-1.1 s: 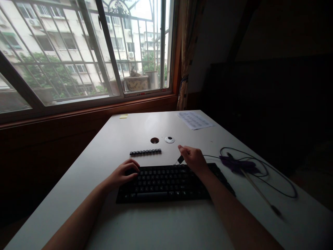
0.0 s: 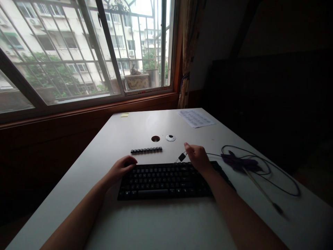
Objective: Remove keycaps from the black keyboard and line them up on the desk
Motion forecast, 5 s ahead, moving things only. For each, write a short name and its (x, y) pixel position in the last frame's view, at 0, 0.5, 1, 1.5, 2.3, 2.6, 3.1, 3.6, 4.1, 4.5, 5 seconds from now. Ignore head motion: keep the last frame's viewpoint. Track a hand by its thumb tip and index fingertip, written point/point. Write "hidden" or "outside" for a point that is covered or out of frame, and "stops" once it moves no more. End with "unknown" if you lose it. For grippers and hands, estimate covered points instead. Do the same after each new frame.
black keycap: hidden hidden hidden hidden (176, 162) (175, 159) (174, 153) (174, 152) (172, 150) (165, 148) (164, 148)
right hand: (185, 144)/(193, 156) (183, 147)/(191, 158) (183, 147)/(191, 157) (184, 146)/(189, 156) (186, 144)/(188, 156) (185, 144)/(187, 156) (195, 139)/(191, 141) (176, 154)/(172, 151) (174, 152)/(172, 150) (167, 149)/(165, 147) (166, 149)/(164, 147)

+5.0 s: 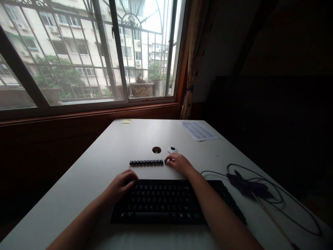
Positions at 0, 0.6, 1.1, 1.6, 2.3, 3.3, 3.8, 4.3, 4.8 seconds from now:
right hand: (168, 162)/(166, 160) (166, 163)/(165, 160) (166, 163)/(165, 160) (166, 163)/(165, 160) (166, 163)/(165, 159) (196, 161)/(191, 161) (189, 173)/(188, 175) (195, 169)/(196, 175) (190, 172)/(190, 177)

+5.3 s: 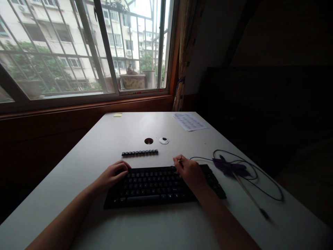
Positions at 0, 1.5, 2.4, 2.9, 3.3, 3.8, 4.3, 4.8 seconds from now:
wire keycap puller with black handle: (177, 164) (176, 162) (161, 169) (161, 170) (158, 170) (154, 174) (152, 177) (153, 177)
left hand: (128, 172)/(129, 174) (128, 170)/(131, 169) (138, 186)/(147, 175) (136, 189)/(147, 182) (138, 182)/(145, 171) (143, 181)/(144, 178) (141, 184)/(142, 177) (140, 180)/(142, 177)
right hand: (175, 159)/(175, 164) (178, 154)/(176, 160) (164, 162)/(160, 167) (164, 162)/(160, 167) (162, 165)/(158, 168) (156, 171)/(153, 173) (154, 175)/(151, 176) (154, 174)/(152, 176)

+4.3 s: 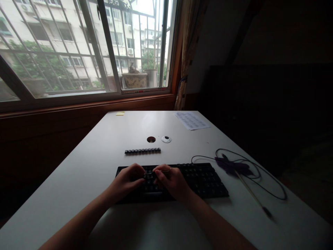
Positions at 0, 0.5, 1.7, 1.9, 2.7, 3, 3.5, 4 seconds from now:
wire keycap puller with black handle: (156, 174) (157, 174) (158, 174) (158, 174) (159, 176) (161, 175) (164, 175) (164, 175)
left hand: (145, 180)/(145, 175) (144, 177)/(145, 174) (142, 174)/(141, 174) (142, 175)/(141, 175) (145, 182)/(141, 183) (147, 182)/(143, 183) (148, 184)/(142, 174) (149, 183)/(142, 173)
right hand: (157, 172)/(154, 173) (158, 172)/(155, 173) (159, 172)/(156, 174) (159, 172)/(156, 174) (160, 175)/(154, 175) (152, 185)/(148, 179) stops

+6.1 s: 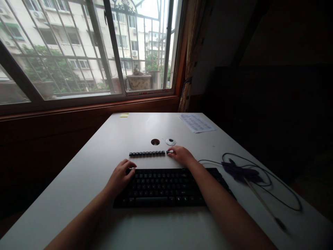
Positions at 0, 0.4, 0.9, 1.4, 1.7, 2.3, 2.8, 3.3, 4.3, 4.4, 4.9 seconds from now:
left hand: (134, 169)/(137, 169) (135, 169)/(138, 170) (135, 168)/(137, 170) (135, 168)/(137, 170) (133, 167)/(135, 165) (130, 162)/(129, 156) stops

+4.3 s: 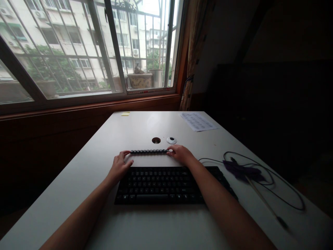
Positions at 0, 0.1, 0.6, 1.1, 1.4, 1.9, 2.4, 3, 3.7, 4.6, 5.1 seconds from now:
left hand: (131, 161)/(130, 153) (132, 161)/(130, 153) (132, 161)/(130, 153) (132, 161)/(130, 153) (131, 161)/(130, 153) (131, 161)/(130, 153) (132, 161)/(130, 153) (132, 161)/(130, 153) (132, 161)/(130, 153) (129, 160)/(131, 156) (134, 169)/(138, 171)
right hand: (168, 153)/(167, 150) (168, 153)/(167, 150) (168, 153)/(167, 150) (168, 153)/(168, 150) (168, 153)/(168, 150) (168, 154)/(167, 150) (166, 154)/(167, 148) (166, 154)/(167, 148) (166, 154)/(167, 148) (193, 148)/(191, 154) (187, 155)/(189, 163)

